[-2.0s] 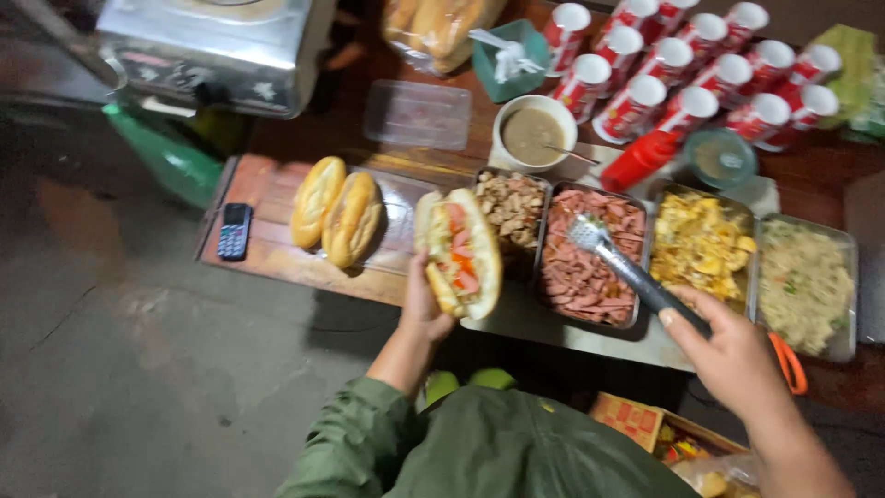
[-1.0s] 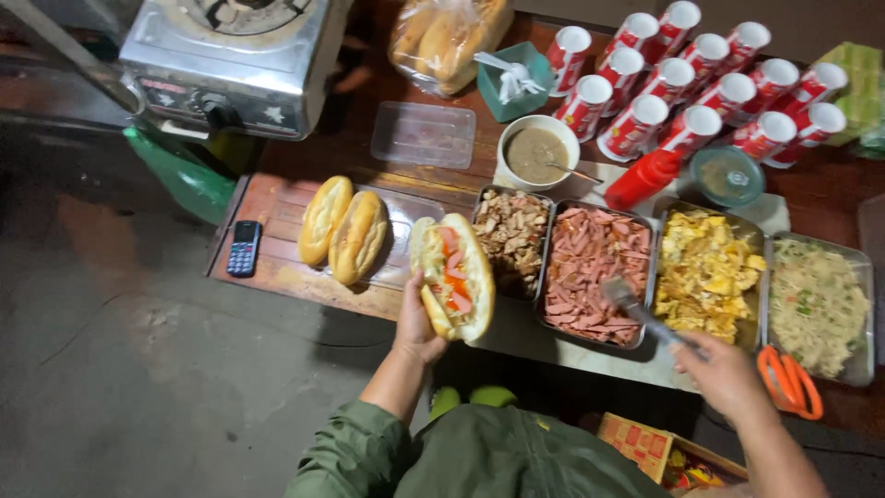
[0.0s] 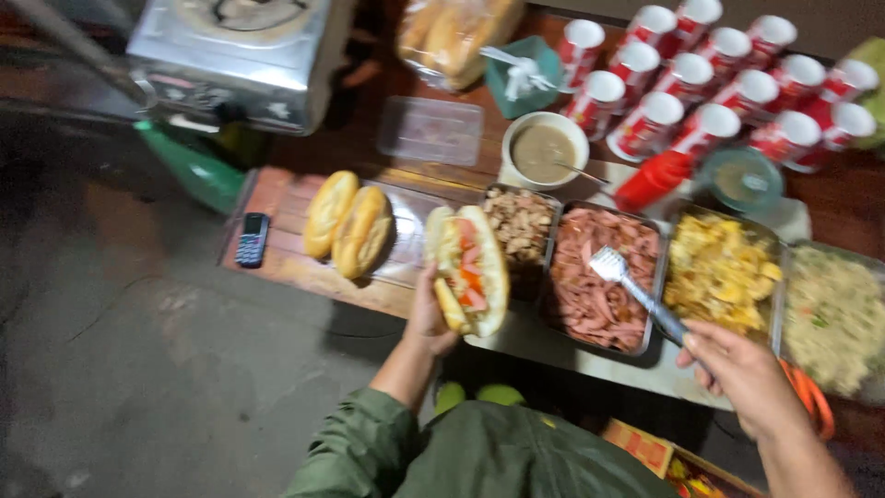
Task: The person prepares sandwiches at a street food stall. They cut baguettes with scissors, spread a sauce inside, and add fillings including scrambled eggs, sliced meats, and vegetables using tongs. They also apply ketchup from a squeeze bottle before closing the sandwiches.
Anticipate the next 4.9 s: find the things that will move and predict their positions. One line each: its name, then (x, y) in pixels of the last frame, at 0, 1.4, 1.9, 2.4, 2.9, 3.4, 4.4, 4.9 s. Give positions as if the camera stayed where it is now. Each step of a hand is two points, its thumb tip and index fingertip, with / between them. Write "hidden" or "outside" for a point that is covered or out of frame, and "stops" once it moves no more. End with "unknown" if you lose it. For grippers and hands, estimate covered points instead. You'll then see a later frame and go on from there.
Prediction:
filled baguette sandwich: (467, 271) (389, 301) (405, 292) (443, 284) (407, 300) (413, 300) (440, 285) (410, 297)
metal tongs with dark grips: (644, 300) (551, 253) (561, 248) (484, 271) (534, 262) (515, 243) (489, 297) (531, 268)
left hand: (437, 263)/(470, 252) (355, 295)/(389, 283) (374, 286)/(407, 276) (412, 277)/(443, 272) (377, 294)/(407, 284) (382, 295)/(411, 286) (409, 280)/(439, 271) (380, 294)/(406, 280)
right hand: (690, 338)/(680, 324) (568, 281)/(570, 261) (576, 276)/(576, 255) (524, 300)/(518, 278) (550, 280)/(550, 266) (535, 255)/(532, 235) (524, 321)/(518, 300) (553, 287)/(552, 266)

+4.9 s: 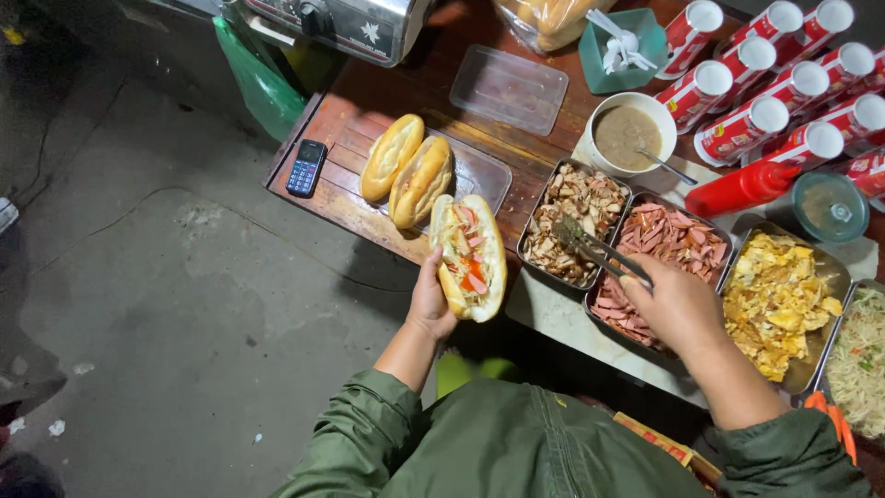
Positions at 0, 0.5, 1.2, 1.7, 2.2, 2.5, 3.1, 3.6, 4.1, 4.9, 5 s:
filled baguette sandwich: (469, 257) (471, 259) (493, 246) (492, 238) (466, 252) (456, 249) (471, 247) (487, 241) (512, 237) (570, 216) (578, 215)
metal tongs with dark grips: (606, 253) (624, 260) (605, 278) (558, 303) (619, 277) (632, 274) (629, 249) (637, 242) (632, 234) (620, 245) (617, 249)
left hand: (441, 248)/(466, 239) (442, 250)/(469, 242) (466, 234)/(496, 228) (463, 229)/(495, 222) (437, 244)/(466, 234) (429, 241)/(459, 233) (441, 234)/(473, 233) (448, 236)/(475, 225) (466, 233)/(487, 222) (523, 213)/(542, 207) (548, 218)/(549, 212)
right hand: (629, 277)/(628, 256) (643, 284)/(642, 270) (648, 330)/(638, 302) (599, 342)/(589, 315) (633, 300)/(638, 286) (649, 297)/(651, 286) (648, 278)/(649, 260) (670, 266)/(662, 249) (669, 251)/(658, 236) (689, 276)/(670, 254) (686, 277)/(669, 256)

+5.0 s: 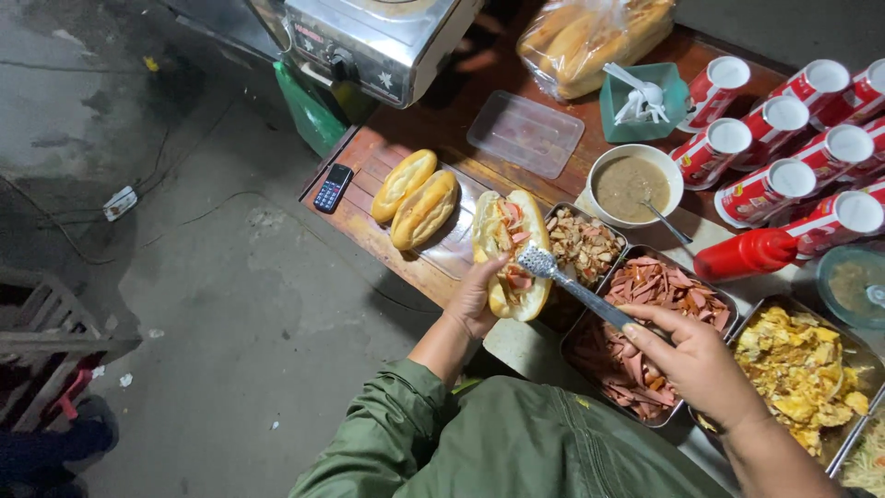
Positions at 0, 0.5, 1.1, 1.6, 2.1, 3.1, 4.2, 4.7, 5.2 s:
filled baguette sandwich: (512, 255) (507, 255) (515, 256) (551, 261) (472, 224) (452, 230) stops
metal tongs with dark grips: (586, 296) (632, 276) (672, 332) (687, 338) stops
pale golden baguette: hidden hidden hidden hidden hidden hidden (670, 299) (653, 240) (606, 128)
orange-handled scissors: outside outside outside outside outside outside outside outside (601, 359)
left hand: (507, 256)/(518, 251) (511, 262)/(508, 250) (471, 241)/(522, 242) (537, 254)/(540, 242) (476, 244)/(458, 230) (565, 252)/(581, 233) (664, 321)/(666, 312) (645, 219)/(670, 243) (573, 91)/(632, 110)
right hand: (631, 333)/(621, 309) (676, 325)/(662, 299) (672, 375)/(712, 339) (582, 282)/(579, 261) (569, 338)/(570, 320) outside outside outside (634, 401)/(555, 356)

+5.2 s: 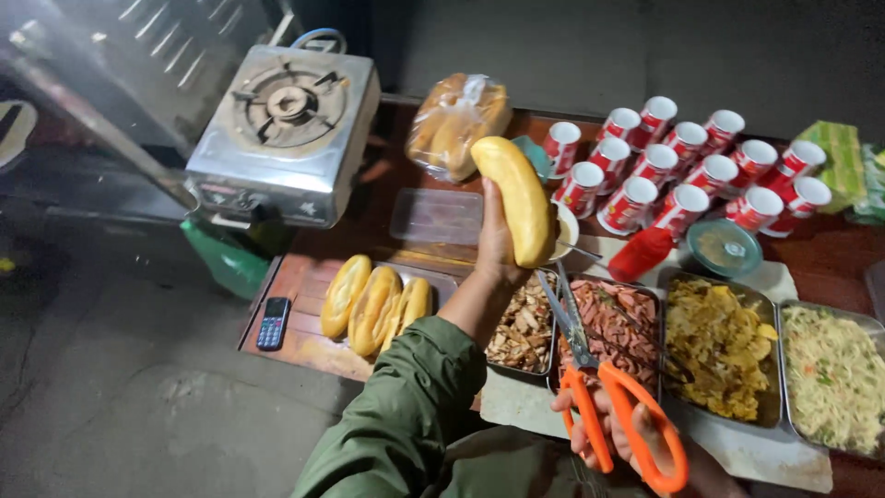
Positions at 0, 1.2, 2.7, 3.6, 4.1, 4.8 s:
pale golden baguette: (517, 201) (564, 276) (554, 299) (552, 332) (531, 352) (509, 298)
orange-handled scissors: (597, 380) (612, 349) hidden (819, 433) stops
left hand: (484, 182)/(529, 183) (549, 253)/(568, 239) (526, 241)/(545, 248) (525, 324)/(520, 275) (503, 311)/(503, 297) (506, 331)/(497, 305)
right hand: (643, 403)/(559, 397) (623, 337)/(585, 351) (631, 330)/(638, 285) (575, 350)/(571, 292) (562, 318)/(558, 298) (530, 335)/(529, 285)

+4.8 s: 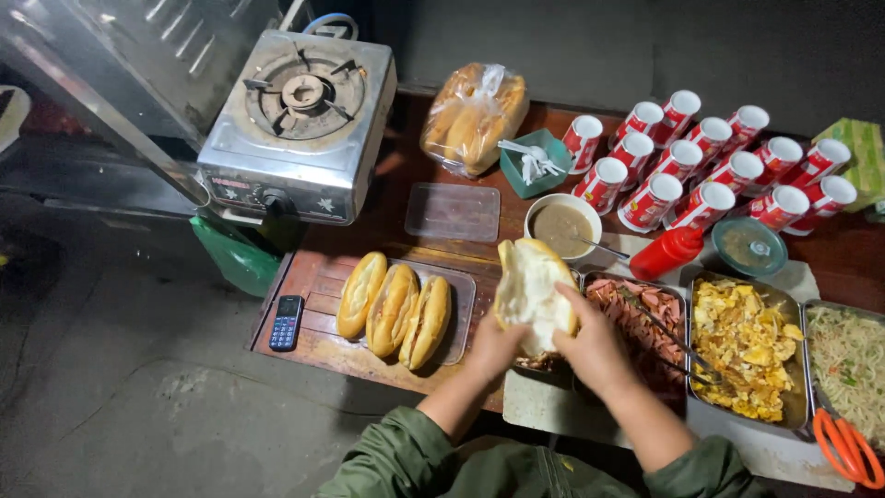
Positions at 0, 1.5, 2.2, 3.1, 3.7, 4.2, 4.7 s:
metal tongs with dark grips: (671, 343) hidden hidden (653, 326) (705, 375) (765, 379) (788, 359)
pale golden baguette: (535, 297) (521, 258) (544, 238) (497, 293) (479, 330) (537, 337) (619, 324)
metal sauce spoon: (599, 246) (594, 231) (585, 221) (594, 247) stops
left hand: (532, 332)/(521, 304) (489, 248)/(512, 258) (512, 224)/(541, 236) (470, 281)/(491, 289) (452, 312)/(477, 320) (513, 320)/(530, 318) (598, 309)/(606, 315)
right hand: (559, 336)/(557, 285) (617, 238)/(606, 237) (621, 225)/(604, 227) (663, 357)/(685, 313) (714, 415)/(734, 408) (772, 400)/(784, 396) (830, 411)/(813, 391)

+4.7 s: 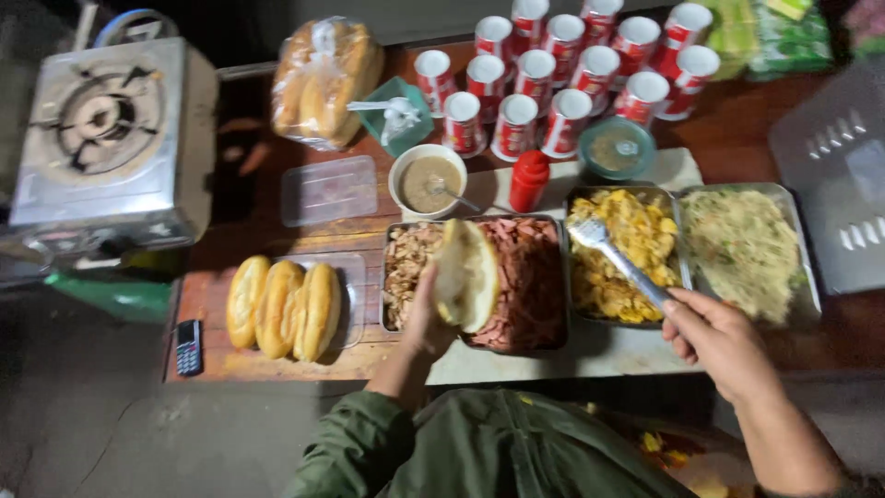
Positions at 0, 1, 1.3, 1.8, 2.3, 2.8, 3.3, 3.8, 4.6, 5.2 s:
metal tongs with dark grips: (626, 267) (622, 260) (643, 289) (659, 290) (539, 287) (650, 297) (671, 287) (667, 294) (538, 295) (523, 317)
pale golden baguette: (466, 274) (471, 256) (468, 260) (468, 265) (469, 250) (457, 266) (464, 268) (461, 269) (469, 256) (464, 245)
left hand: (434, 267)/(459, 266) (438, 248)/(473, 247) (435, 253)/(471, 254) (435, 255)/(469, 253) (436, 246)/(471, 242) (423, 259)/(458, 258) (434, 261)/(460, 256) (429, 262)/(456, 257) (430, 250)/(470, 244) (426, 243)/(460, 234)
right hand: (665, 309)/(657, 291) (648, 300)/(651, 278) (648, 311)/(666, 305) (686, 313)/(683, 307) (579, 316)/(573, 294) (661, 320)/(673, 314) (687, 313)/(696, 301) (689, 321)/(691, 303) (575, 333)/(570, 308) (559, 345)/(554, 328)

